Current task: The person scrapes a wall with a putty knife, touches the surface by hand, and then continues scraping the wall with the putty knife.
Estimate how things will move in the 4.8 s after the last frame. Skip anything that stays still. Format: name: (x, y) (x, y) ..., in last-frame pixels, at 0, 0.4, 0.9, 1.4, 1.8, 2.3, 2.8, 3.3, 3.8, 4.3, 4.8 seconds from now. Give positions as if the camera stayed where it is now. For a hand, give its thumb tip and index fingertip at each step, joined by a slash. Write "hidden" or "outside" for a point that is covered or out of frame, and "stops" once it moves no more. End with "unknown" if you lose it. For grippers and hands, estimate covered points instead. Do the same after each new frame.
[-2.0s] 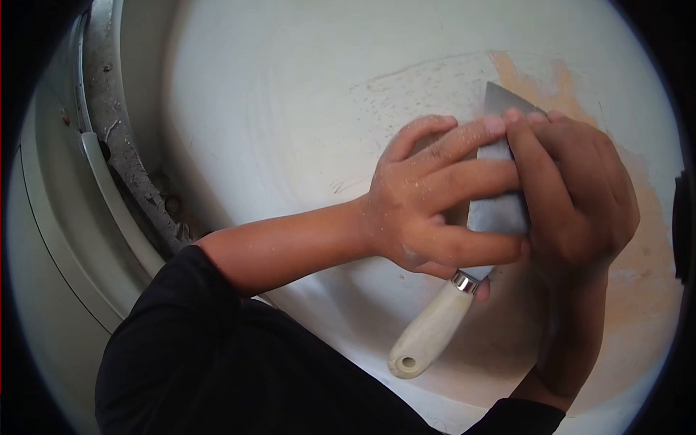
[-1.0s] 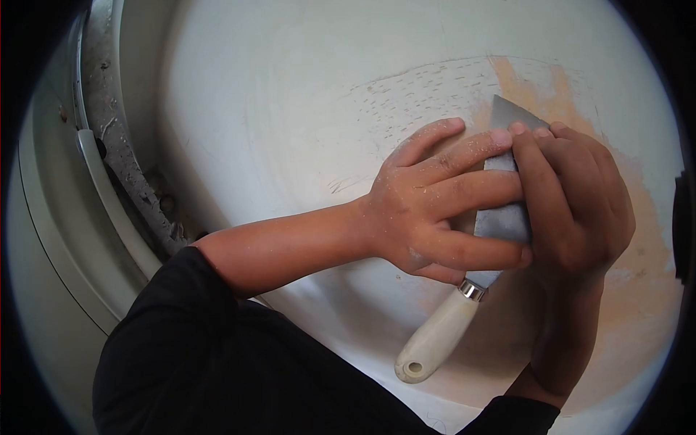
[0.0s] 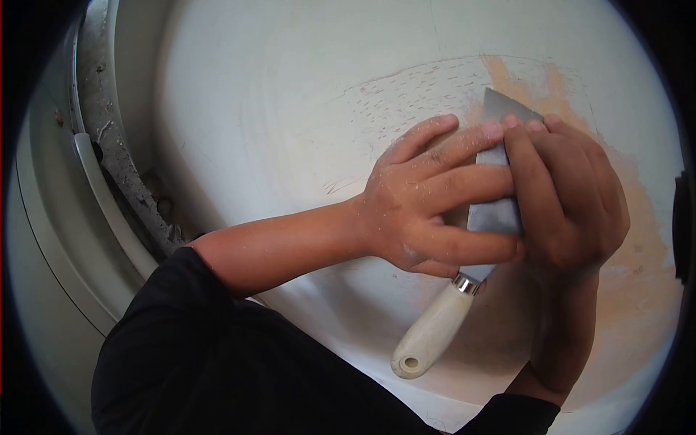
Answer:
putty knife with cream handle: (487, 232) (487, 234) (490, 236) (489, 240) (487, 229) (494, 239) (489, 234) (490, 231) (494, 223) (499, 226) (375, 288)
left hand: (481, 261)/(506, 250) (474, 263)/(505, 250) (477, 255)/(508, 248) (478, 258)/(506, 252) (479, 255)/(503, 247) (473, 260)/(508, 254) (471, 254)/(505, 246) (471, 249)/(507, 238) (466, 238)/(506, 231) (448, 255)/(495, 248) (247, 135)/(216, 67)
right hand: (520, 160)/(521, 127) (520, 163)/(521, 126) (524, 169)/(525, 133) (520, 171)/(521, 139) (517, 160)/(521, 126) (521, 168)/(522, 136) (518, 165)/(521, 128) (516, 160)/(516, 123) (517, 154)/(516, 114) (547, 157)/(548, 111) (514, 236)/(518, 225)

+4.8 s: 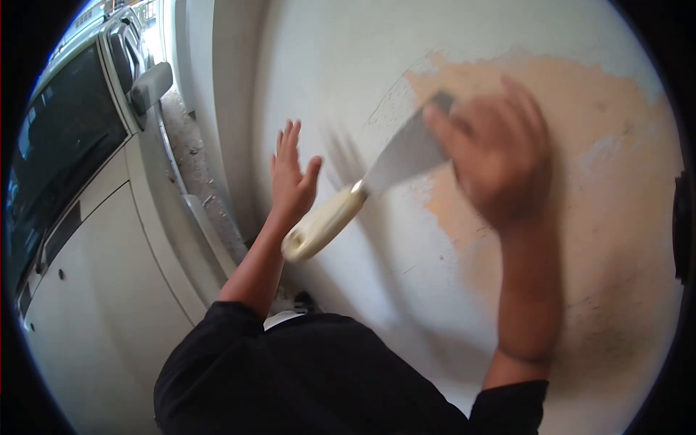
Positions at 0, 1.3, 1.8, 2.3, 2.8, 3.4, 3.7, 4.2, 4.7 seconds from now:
putty knife with cream handle: (381, 176) (456, 358) (489, 332) (497, 343) (492, 336) (456, 393) (493, 390) (486, 382) (491, 386)
left hand: (325, 155)/(301, 124) (451, 362)/(445, 354) (489, 334)/(483, 325) (496, 346)/(486, 342) (494, 340)/(482, 335) (465, 392)/(501, 375) (503, 313)/(540, 303) (504, 313)/(540, 302) (503, 311)/(538, 298)
right hand: (451, 127)/(441, 116) (434, 410)/(455, 405) (426, 415)/(435, 410) (419, 423)/(428, 417) (427, 427)/(435, 420) (439, 407)/(442, 401) (474, 402)/(485, 397) (465, 389)/(485, 391) (471, 391)/(491, 396)

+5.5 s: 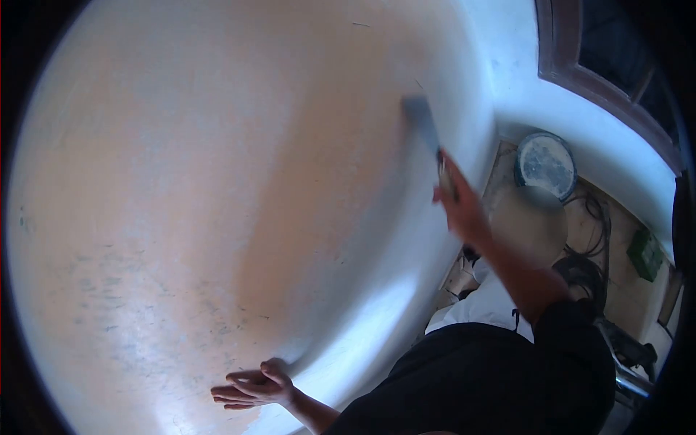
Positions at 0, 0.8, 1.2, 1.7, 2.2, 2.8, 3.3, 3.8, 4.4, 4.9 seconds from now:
putty knife with cream handle: (434, 146) (443, 112) (447, 251) (320, 191) (296, 247) (330, 206) (381, 216) (372, 237) (208, 317) (133, 367)
left hand: (262, 367)/(223, 378) (263, 363)/(226, 375) (263, 360)/(233, 366) (237, 396)/(215, 410) (250, 397)/(228, 410) (252, 398)/(232, 408) (254, 399)/(232, 409) (254, 397)/(232, 408) (270, 385)/(252, 397) (303, 377)/(280, 384)
right hand: (434, 189)/(443, 154) (432, 144)/(443, 113) (466, 278)/(461, 244) (386, 232)/(349, 197) (329, 272)/(307, 247) (368, 255)/(358, 209) (395, 247)/(399, 205) (397, 275)/(393, 238) (247, 333)/(211, 346) (136, 380)/(130, 395)

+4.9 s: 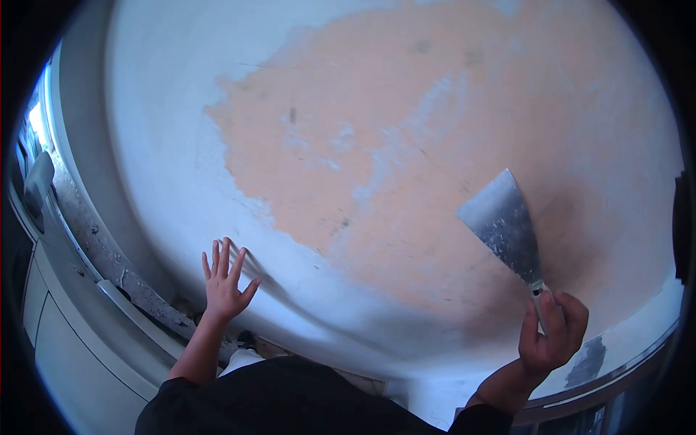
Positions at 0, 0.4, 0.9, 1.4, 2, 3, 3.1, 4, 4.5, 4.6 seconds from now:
putty knife with cream handle: (522, 259) (332, 161) (244, 159) (240, 173) (236, 173) (238, 178) (239, 169) (235, 170) (233, 185) (233, 173)
left hand: (256, 279)/(244, 248) (235, 285)/(232, 260) (235, 228)/(222, 193) (255, 159)/(248, 142) (248, 159)/(251, 139) (252, 160)/(255, 148) (253, 159)/(256, 147) (245, 155)/(244, 138) (249, 164)/(253, 154) (245, 157)/(247, 145)
right hand: (532, 302)/(542, 296) (390, 210)/(356, 183) (292, 205)/(248, 172) (248, 264)/(239, 252) (231, 273)/(226, 227) (232, 273)/(215, 225) (232, 275)/(215, 224) (233, 273)/(223, 229) (222, 285)/(206, 236) (231, 288)/(211, 240)

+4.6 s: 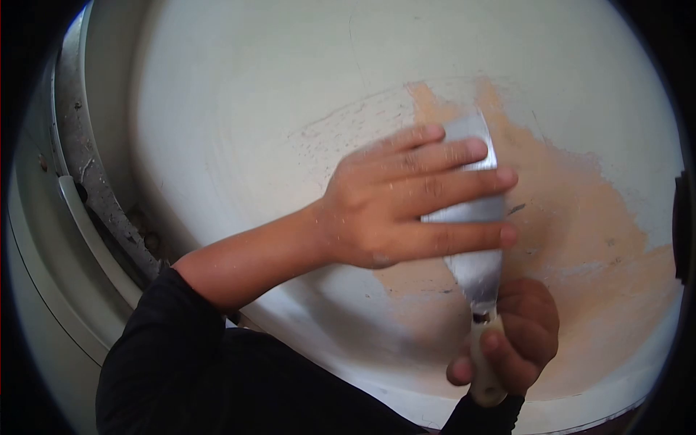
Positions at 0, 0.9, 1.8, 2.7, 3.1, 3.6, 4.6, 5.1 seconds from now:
putty knife with cream handle: (475, 259) (477, 252) (486, 260) (484, 242) (484, 232) (484, 264) (482, 247) (482, 256)
left hand: (460, 220)/(494, 232) (462, 215)/(494, 213) (474, 203)/(504, 206) (470, 195)/(509, 196) (473, 186)/(504, 184) (472, 206)/(504, 210) (469, 200)/(502, 202) (467, 207)/(498, 206)
right hand: (436, 378)/(477, 354) (439, 366)/(482, 344) (442, 365)/(498, 344) (445, 359)/(496, 335) (446, 352)/(504, 326) (443, 365)/(496, 345) (451, 352)/(497, 331) (449, 357)/(497, 340)

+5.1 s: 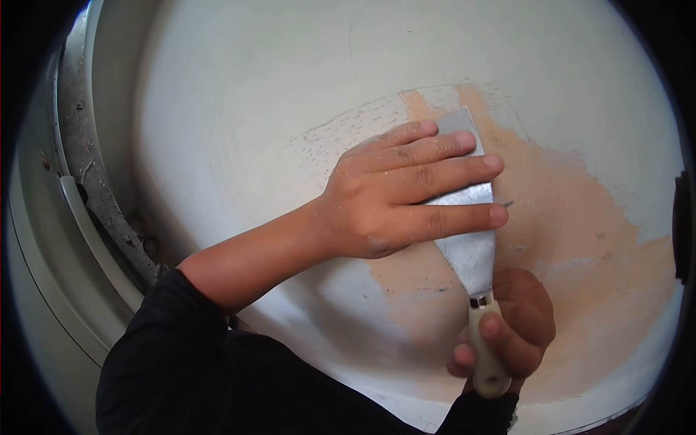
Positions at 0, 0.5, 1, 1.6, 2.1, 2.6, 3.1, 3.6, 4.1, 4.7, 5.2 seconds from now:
putty knife with cream handle: (470, 250) (470, 252) (462, 247) (464, 261) (463, 252) (461, 255) (462, 256) (461, 247) (462, 248) (460, 268) (455, 244)
left hand: (456, 206)/(485, 204) (457, 205)/(491, 205) (453, 214)/(488, 216) (451, 218)/(477, 223) (451, 210)/(487, 212) (451, 208)/(481, 212) (451, 202)/(480, 199) (447, 194)/(480, 193) (451, 203)/(482, 198) (452, 223)/(477, 231) (445, 209)/(479, 209)
right hand: (442, 347)/(487, 327) (440, 351)/(488, 329) (431, 357)/(472, 336) (436, 353)/(476, 334) (440, 355)/(482, 331) (430, 358)/(475, 336) (434, 353)/(481, 333) (433, 340)/(477, 320) (433, 340)/(483, 324) (421, 367)/(466, 346) (428, 347)/(470, 322)

